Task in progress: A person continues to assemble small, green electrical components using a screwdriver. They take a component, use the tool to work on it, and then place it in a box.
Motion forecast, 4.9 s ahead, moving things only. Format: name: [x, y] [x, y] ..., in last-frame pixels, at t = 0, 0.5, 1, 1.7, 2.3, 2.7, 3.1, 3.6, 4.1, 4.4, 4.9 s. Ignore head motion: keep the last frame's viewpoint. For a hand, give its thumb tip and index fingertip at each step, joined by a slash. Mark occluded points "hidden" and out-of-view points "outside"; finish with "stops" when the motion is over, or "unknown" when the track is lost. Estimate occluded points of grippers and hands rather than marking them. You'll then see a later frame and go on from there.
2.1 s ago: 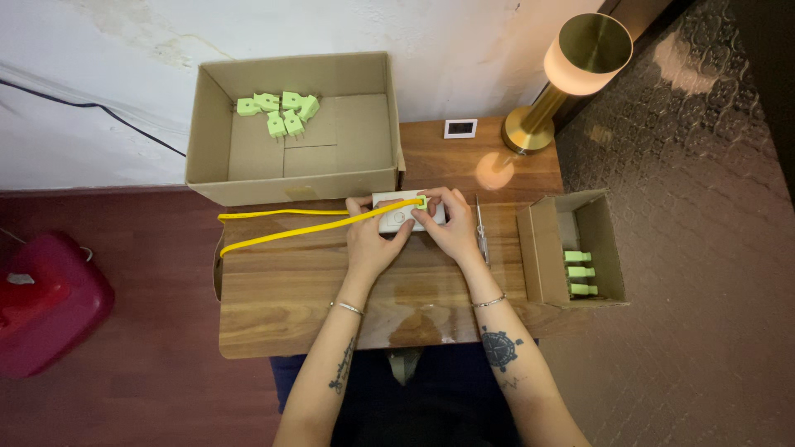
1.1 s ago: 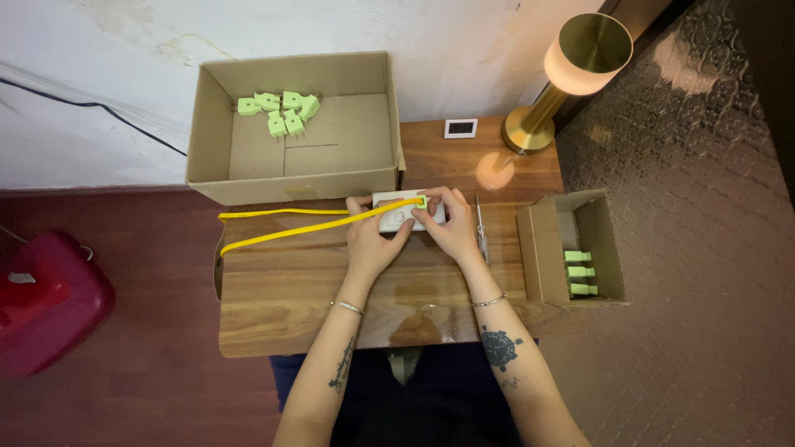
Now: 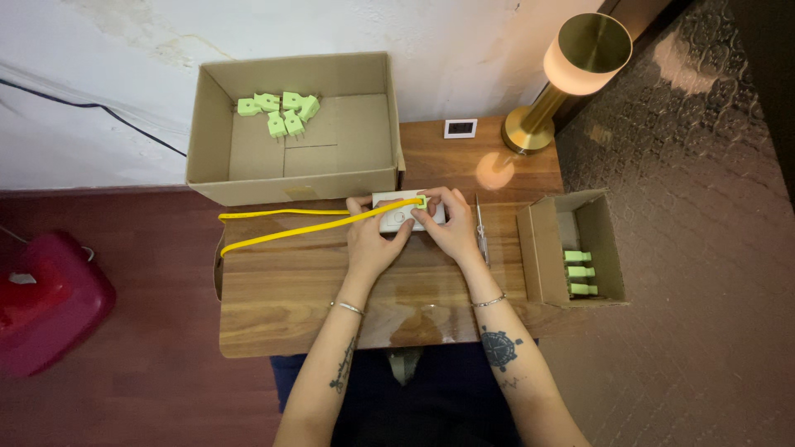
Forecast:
left hand: [415, 222]/[402, 202] [416, 220]/[404, 202] [416, 221]/[405, 199] [399, 212]/[385, 202] [400, 212]/[385, 205] [402, 211]/[385, 205] [407, 211]/[386, 203] [406, 212]/[386, 201] [416, 225]/[397, 194] stops

